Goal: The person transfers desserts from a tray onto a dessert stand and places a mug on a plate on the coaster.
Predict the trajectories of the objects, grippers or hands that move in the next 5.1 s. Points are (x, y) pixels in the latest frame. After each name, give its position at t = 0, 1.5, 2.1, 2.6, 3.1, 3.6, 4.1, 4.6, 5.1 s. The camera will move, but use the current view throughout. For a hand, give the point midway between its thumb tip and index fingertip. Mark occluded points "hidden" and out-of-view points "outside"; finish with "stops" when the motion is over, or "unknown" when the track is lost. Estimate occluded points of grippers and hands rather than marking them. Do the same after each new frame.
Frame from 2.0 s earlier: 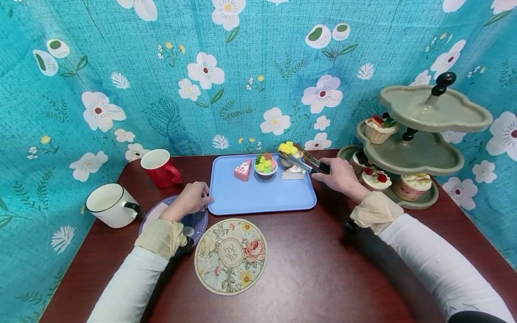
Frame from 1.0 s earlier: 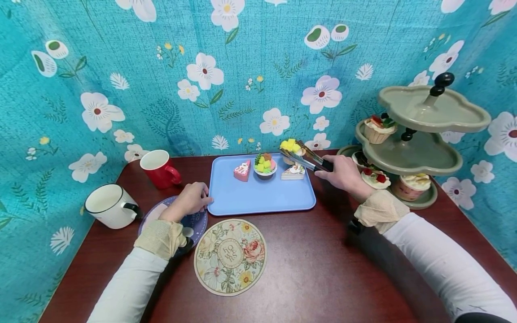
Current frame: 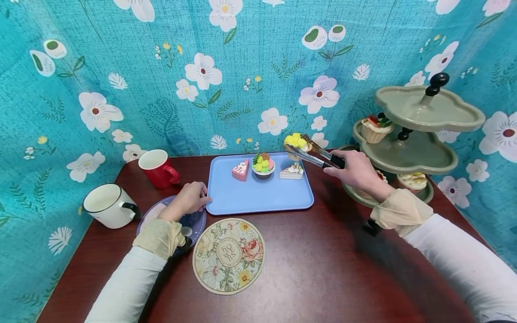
metal tongs with black handles: (322, 157) (369, 149) (387, 148) (401, 151) (409, 151) (416, 153) (423, 156) (425, 158) (426, 159)
cupcake with yellow fruit cubes: (296, 144) (335, 135) (348, 134) (361, 135) (370, 135) (376, 136) (382, 138) (385, 139) (387, 141)
right hand: (333, 160) (382, 152) (398, 153) (413, 155) (424, 156) (430, 156) (438, 158) (440, 160) (442, 162)

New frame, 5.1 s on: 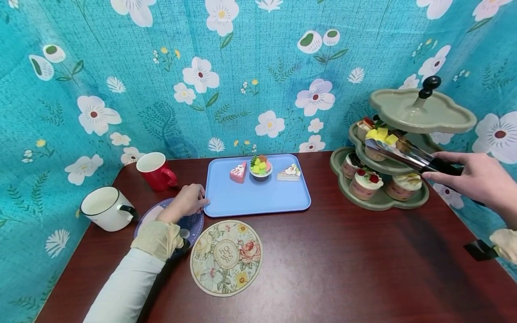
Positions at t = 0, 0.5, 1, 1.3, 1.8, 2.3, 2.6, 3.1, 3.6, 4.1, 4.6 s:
metal tongs with black handles: (420, 160) (422, 162) (423, 164) (423, 164) (430, 171) (446, 179) (453, 186) (437, 198) (385, 195) (331, 188) (303, 179)
right hand: (435, 163) (439, 166) (440, 166) (441, 167) (449, 173) (468, 182) (471, 192) (455, 202) (395, 203) (342, 195) (314, 187)

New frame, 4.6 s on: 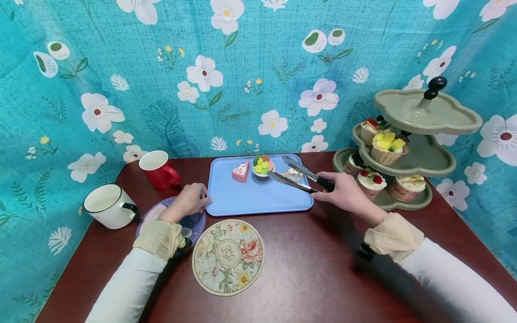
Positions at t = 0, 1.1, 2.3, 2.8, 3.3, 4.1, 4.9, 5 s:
metal tongs with black handles: (306, 179) (287, 177) (282, 177) (282, 176) (284, 175) (295, 175) (314, 173) (317, 174)
mixed fruit cupcake in dark wrapper: (263, 167) (263, 167) (262, 167) (263, 167) (264, 165) (272, 165) (287, 164) (289, 164)
right hand: (317, 187) (298, 181) (292, 180) (293, 180) (295, 179) (307, 179) (326, 178) (328, 178)

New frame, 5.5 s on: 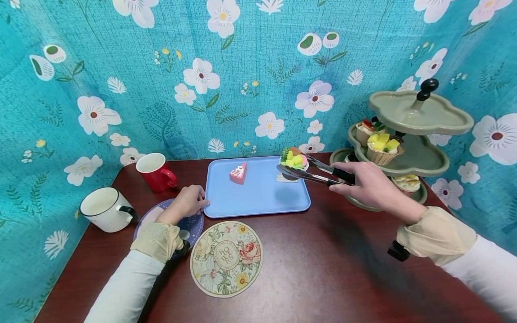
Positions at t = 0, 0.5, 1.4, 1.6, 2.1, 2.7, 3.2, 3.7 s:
metal tongs with black handles: (324, 174) (342, 172) (373, 168) (379, 168) (402, 166) (430, 167) (449, 168) (466, 170)
mixed fruit cupcake in dark wrapper: (293, 163) (309, 159) (338, 155) (342, 155) (363, 152) (386, 150) (404, 149) (418, 150)
right hand: (336, 176) (355, 175) (389, 173) (394, 173) (417, 171) (445, 172) (463, 172) (480, 170)

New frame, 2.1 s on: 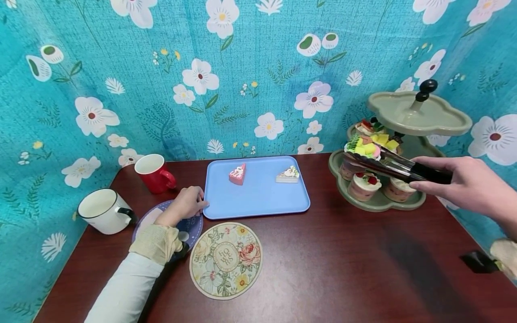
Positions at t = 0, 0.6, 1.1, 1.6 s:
metal tongs with black handles: (402, 167) (429, 167) (448, 168) (465, 171)
mixed fruit cupcake in dark wrapper: (363, 153) (386, 151) (403, 150) (417, 151)
right hand: (417, 172) (444, 172) (462, 173) (478, 171)

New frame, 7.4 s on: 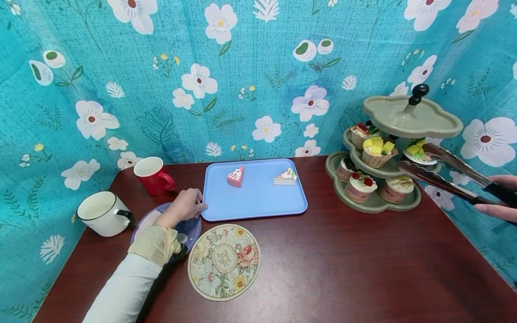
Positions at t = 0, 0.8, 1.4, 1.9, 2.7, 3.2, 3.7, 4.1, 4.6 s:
metal tongs with black handles: (471, 185) (401, 187) (351, 180) (333, 176) (316, 178) (311, 182) stops
right hand: (486, 185) (413, 191) (361, 185) (345, 180) (327, 183) (323, 185) stops

